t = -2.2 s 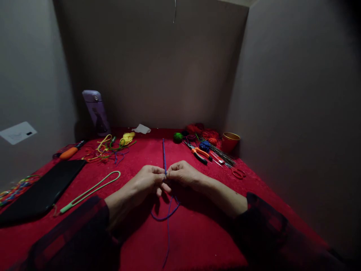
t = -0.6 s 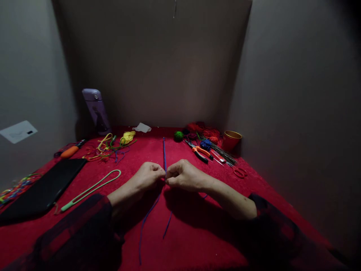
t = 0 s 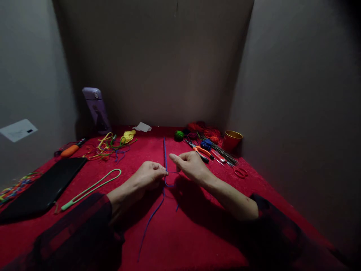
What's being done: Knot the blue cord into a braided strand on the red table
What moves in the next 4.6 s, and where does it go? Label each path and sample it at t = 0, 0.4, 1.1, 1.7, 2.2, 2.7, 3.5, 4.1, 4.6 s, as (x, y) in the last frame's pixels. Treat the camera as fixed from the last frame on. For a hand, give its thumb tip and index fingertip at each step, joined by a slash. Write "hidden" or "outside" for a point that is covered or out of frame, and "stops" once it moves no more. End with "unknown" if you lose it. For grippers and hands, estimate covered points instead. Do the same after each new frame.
left hand: (170, 173)/(163, 175) (167, 174)/(164, 177) (162, 175)/(165, 180) (187, 198)/(172, 210) (168, 173)/(166, 179) (166, 173)/(162, 178) (169, 175)/(162, 177) (165, 178)/(164, 182) (161, 177)/(164, 181)
right hand: (170, 159)/(176, 172) (166, 171)/(171, 179) (169, 174)/(173, 176) (169, 175)/(170, 177) (167, 174)/(170, 178) (170, 178)/(170, 181) (171, 195)/(176, 204) (166, 174)/(173, 181) (166, 175)/(172, 179)

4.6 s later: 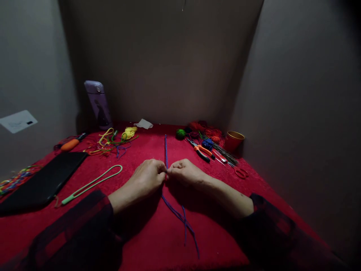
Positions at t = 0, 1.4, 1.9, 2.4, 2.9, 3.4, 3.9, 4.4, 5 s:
left hand: (164, 174)/(166, 178) (167, 171)/(166, 178) (170, 173)/(166, 177) (172, 175)/(167, 178) (175, 174)/(167, 177) (171, 176)/(168, 179) (167, 174)/(168, 179) (172, 187)/(169, 196) (174, 174)/(169, 185)
right hand: (168, 172)/(174, 177) (171, 174)/(176, 177) (173, 173)/(176, 177) (177, 183)/(173, 186) (173, 157)/(178, 171) (169, 171)/(177, 178) (171, 175)/(177, 178) (175, 177)/(177, 180) (172, 178)/(174, 180)

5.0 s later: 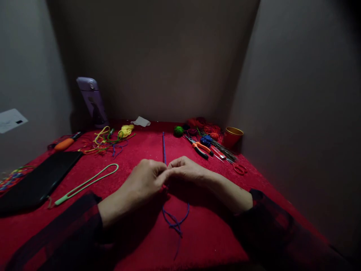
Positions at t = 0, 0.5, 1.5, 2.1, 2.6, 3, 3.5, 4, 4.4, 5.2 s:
blue braided cord: (165, 163) (166, 172) stops
left hand: (171, 172)/(165, 183) (169, 176)/(168, 172) (167, 174)/(167, 168) (143, 147)/(142, 144) (170, 173)/(166, 179) (169, 177)/(163, 180) (167, 175)/(163, 176) (166, 174)/(161, 176) (168, 174)/(161, 176) (167, 176)/(164, 178)
right hand: (169, 175)/(171, 178) (167, 175)/(171, 178) (169, 176)/(173, 178) (170, 177)/(173, 178) (168, 175)/(173, 178) (169, 176)/(173, 179) (169, 175)/(172, 179) (173, 180)/(171, 185) (169, 194)/(171, 197) (167, 173)/(176, 177)

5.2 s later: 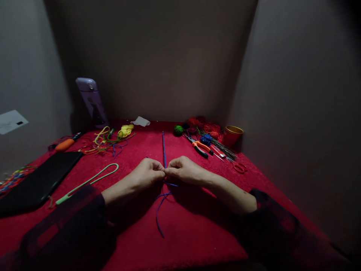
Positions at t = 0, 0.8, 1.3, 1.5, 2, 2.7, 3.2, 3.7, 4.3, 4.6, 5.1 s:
left hand: (166, 175)/(163, 177) (174, 202)/(172, 216) (169, 172)/(169, 172) (168, 181)/(169, 180) unknown
right hand: (166, 172)/(175, 176) (169, 176)/(174, 177) (167, 175)/(173, 177) (168, 175)/(173, 177) (170, 176)/(172, 178) (167, 174)/(172, 177) (172, 180)/(171, 183) (172, 186)/(178, 191) (169, 175)/(167, 175) (186, 161)/(182, 163) (170, 167)/(168, 176)

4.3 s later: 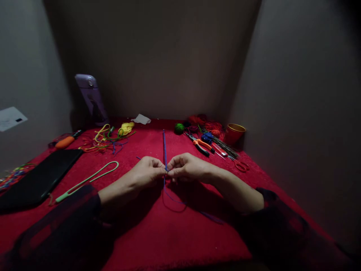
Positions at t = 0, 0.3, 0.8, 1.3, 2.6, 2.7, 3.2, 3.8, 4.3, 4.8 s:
left hand: (171, 172)/(163, 174) (169, 170)/(162, 172) (169, 170)/(163, 172) (165, 171)/(164, 175) (169, 173)/(165, 180) (163, 167)/(156, 174) (166, 170)/(167, 177) (166, 171)/(161, 176) (170, 174)/(163, 176) (169, 175)/(164, 178)
right hand: (169, 173)/(168, 173) (187, 160)/(183, 161) (171, 165)/(169, 174) (169, 170)/(169, 176) (168, 173)/(170, 177) (169, 173)/(170, 177) (166, 173)/(170, 177) (171, 178)/(172, 181) (168, 192)/(173, 198) (163, 167)/(170, 180)

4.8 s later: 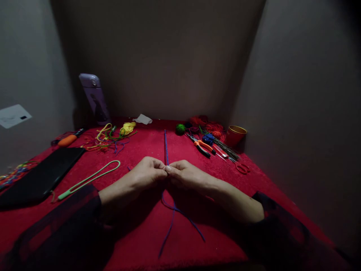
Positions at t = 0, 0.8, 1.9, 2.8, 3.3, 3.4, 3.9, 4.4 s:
left hand: (170, 175)/(165, 178) (163, 185)/(160, 192) (167, 176)/(162, 180) (168, 177)/(166, 180) (170, 175)/(167, 178) (170, 175)/(167, 178) (172, 174)/(165, 178) (170, 177)/(167, 180)
right hand: (164, 167)/(171, 180) (169, 175)/(173, 180) (170, 179)/(175, 182) (173, 174)/(173, 177) (174, 190)/(168, 193) (173, 193)/(170, 196) (172, 155)/(173, 170) (169, 172)/(174, 180)

